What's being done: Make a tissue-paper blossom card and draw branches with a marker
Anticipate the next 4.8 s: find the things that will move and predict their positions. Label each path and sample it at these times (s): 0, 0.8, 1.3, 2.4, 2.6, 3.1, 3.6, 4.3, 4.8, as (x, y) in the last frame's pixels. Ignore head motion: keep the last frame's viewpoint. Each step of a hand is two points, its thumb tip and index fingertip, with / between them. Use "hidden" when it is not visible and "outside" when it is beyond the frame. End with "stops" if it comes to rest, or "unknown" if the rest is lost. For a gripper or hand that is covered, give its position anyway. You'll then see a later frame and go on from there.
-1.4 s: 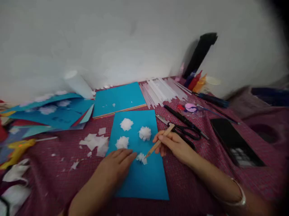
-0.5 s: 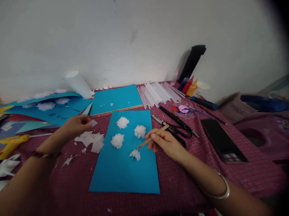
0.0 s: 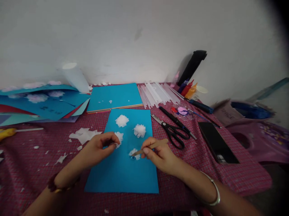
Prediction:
wooden craft stick: (150, 148) (140, 140) (146, 137) (140, 133) (141, 133) (140, 133) (143, 130) (140, 133) (140, 132)
small white tissue square: (116, 144) (115, 144) hidden (129, 148) (129, 148) (131, 151) stops
left hand: (117, 144)/(117, 146) (114, 146)/(115, 143) (116, 143)/(116, 149) (129, 153)/(131, 156) (125, 151)/(128, 152) (125, 166)/(130, 150) (123, 151)/(125, 156) (126, 154)/(128, 159) (122, 154)/(129, 153)
right hand: (142, 148)/(143, 156) (133, 141)/(133, 149) (138, 140)/(139, 146) (136, 131)/(135, 138) (137, 132)/(135, 138) (136, 131)/(137, 138) (140, 126)/(139, 134) (136, 131)/(136, 138) (136, 132)/(136, 139)

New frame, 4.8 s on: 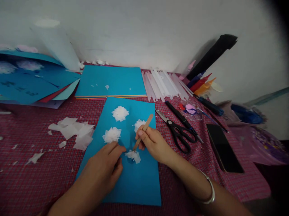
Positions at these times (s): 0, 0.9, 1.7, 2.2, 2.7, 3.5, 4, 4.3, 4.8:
wooden craft stick: (143, 132) (154, 130) (199, 186) (202, 182) (203, 180) (202, 184) (197, 191) (179, 196) (176, 164)
small white tissue square: hidden hidden hidden hidden (59, 135) (89, 152) (110, 164) (125, 171) (125, 178)
left hand: (118, 156)/(126, 154) (109, 158)/(124, 151) (85, 215)/(98, 200) (85, 138)/(89, 135) (31, 134)/(44, 128) (76, 137)/(79, 142) (103, 164)/(102, 168) (123, 168)/(122, 173) (122, 174)/(116, 178)
right hand: (138, 131)/(137, 139) (150, 127)/(142, 133) (193, 182)/(184, 176) (196, 179)/(189, 172) (198, 179)/(192, 172) (197, 182)/(188, 176) (194, 186)/(184, 181) (173, 192)/(159, 186) (170, 161)/(160, 161)

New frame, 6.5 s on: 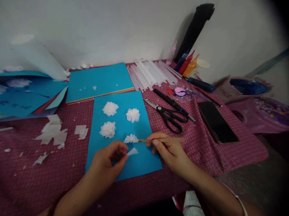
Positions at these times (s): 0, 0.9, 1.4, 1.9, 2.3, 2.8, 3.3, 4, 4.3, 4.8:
wooden craft stick: (161, 140) (162, 146) (162, 145) (161, 145) (167, 136) (173, 139) (172, 139) (141, 141) (140, 135) (144, 129)
small white tissue square: (132, 152) (135, 145) (134, 144) (134, 144) (134, 144) hidden hidden hidden hidden hidden
small white tissue square: (83, 134) (83, 134) (83, 134) (83, 134) (83, 134) (83, 134) (87, 141) (92, 153) (100, 149) (123, 137)
left hand: (126, 153)/(127, 153) (133, 147)/(134, 145) (130, 182)/(134, 171) (125, 183)/(130, 178) (126, 183)/(130, 180) (78, 153)/(78, 155) (67, 138)/(71, 140) (87, 156)/(90, 157) (93, 154)/(99, 154) (120, 145)/(122, 148)
right hand: (153, 140)/(147, 147) (155, 147)/(147, 149) (155, 145)/(147, 148) (153, 146)/(145, 144) (164, 136)/(157, 138) (164, 140)/(161, 141) (163, 139)/(160, 141) (132, 143)/(127, 149) (131, 137)/(128, 142) (137, 129)/(134, 137)

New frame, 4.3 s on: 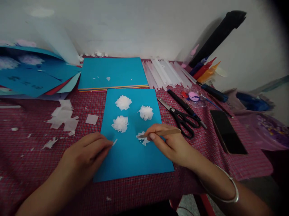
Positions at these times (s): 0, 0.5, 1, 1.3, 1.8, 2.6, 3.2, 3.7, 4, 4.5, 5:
wooden craft stick: (159, 134) (163, 128) (167, 124) (168, 127) (156, 130) (154, 133) (170, 116) (183, 146) (178, 158) (179, 154) (185, 155)
small white tissue square: (115, 142) (137, 133) (138, 133) (139, 135) (139, 137) (137, 141) (137, 141) (137, 141) (137, 141) hidden hidden
small white tissue square: (92, 119) (92, 119) (92, 119) (92, 119) (92, 119) (92, 119) (92, 119) (92, 119) (93, 120) (135, 145) (147, 142)
left hand: (109, 146)/(113, 147) (135, 141)/(134, 144) (137, 138)/(140, 140) (136, 144)/(143, 144) (138, 145)/(143, 145) (136, 144)/(135, 149) (123, 144)/(127, 148) (90, 117)/(88, 116) (91, 117)/(85, 121) (134, 142)/(129, 147) (145, 139)/(148, 137)
right hand: (150, 134)/(144, 139) (156, 128)/(151, 135) (158, 125)/(153, 132) (157, 129)/(153, 133) (145, 130)/(143, 137) (142, 132)/(144, 139) (165, 115)/(161, 122) (176, 145)/(169, 149) (169, 154)/(161, 153) (169, 151)/(164, 152) (174, 152)/(170, 153)

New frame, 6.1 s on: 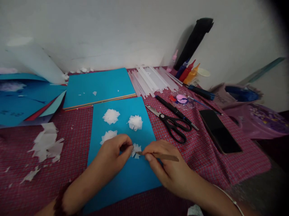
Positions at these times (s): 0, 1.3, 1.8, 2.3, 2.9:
wooden craft stick: (158, 155) (167, 142) (163, 144) (158, 147) (158, 142)
left hand: (131, 146)/(130, 151) (34, 166)/(29, 171) (25, 165)/(34, 163) unknown
right hand: (148, 155)/(142, 157) (162, 138)/(159, 142) unknown

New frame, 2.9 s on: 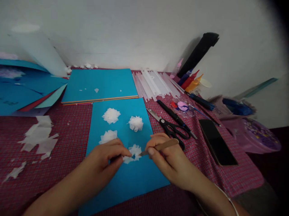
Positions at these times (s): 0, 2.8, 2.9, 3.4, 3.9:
wooden craft stick: (159, 148) (161, 148) (162, 154) (162, 156) (161, 151)
small white tissue square: hidden hidden (72, 173) (110, 164) (111, 170)
right hand: (149, 149)/(147, 156) (159, 146)/(156, 148) (157, 151)/(154, 152) (154, 156)/(151, 157) (155, 150)/(151, 151)

